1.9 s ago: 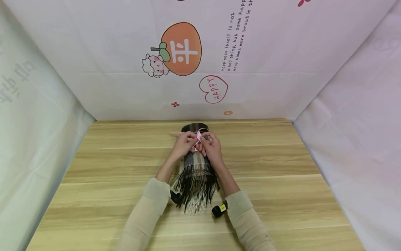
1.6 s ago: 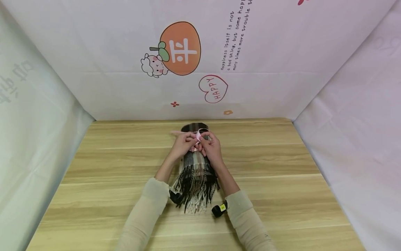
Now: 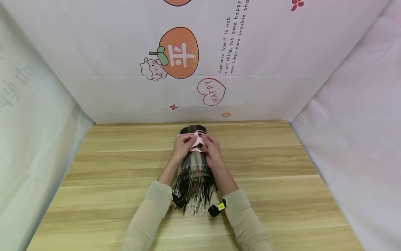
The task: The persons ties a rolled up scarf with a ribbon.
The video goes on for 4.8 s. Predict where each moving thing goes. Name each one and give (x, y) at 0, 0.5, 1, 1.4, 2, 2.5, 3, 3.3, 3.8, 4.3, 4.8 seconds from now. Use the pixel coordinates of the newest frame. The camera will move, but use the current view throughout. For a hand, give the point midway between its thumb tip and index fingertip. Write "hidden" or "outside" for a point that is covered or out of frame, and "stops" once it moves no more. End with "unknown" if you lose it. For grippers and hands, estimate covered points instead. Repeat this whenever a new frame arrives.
right hand: (206, 136) (210, 135) (205, 142) (203, 143) (200, 142) (201, 139) (204, 138) (205, 135) stops

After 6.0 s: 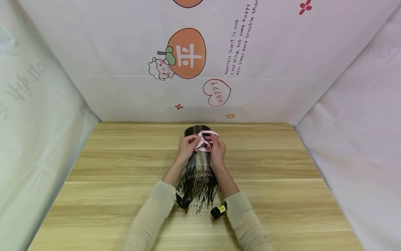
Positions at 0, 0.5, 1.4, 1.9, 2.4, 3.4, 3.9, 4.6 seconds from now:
left hand: (205, 138) (205, 138) (206, 137) (198, 136) (196, 136) (193, 138) (193, 139) (196, 141)

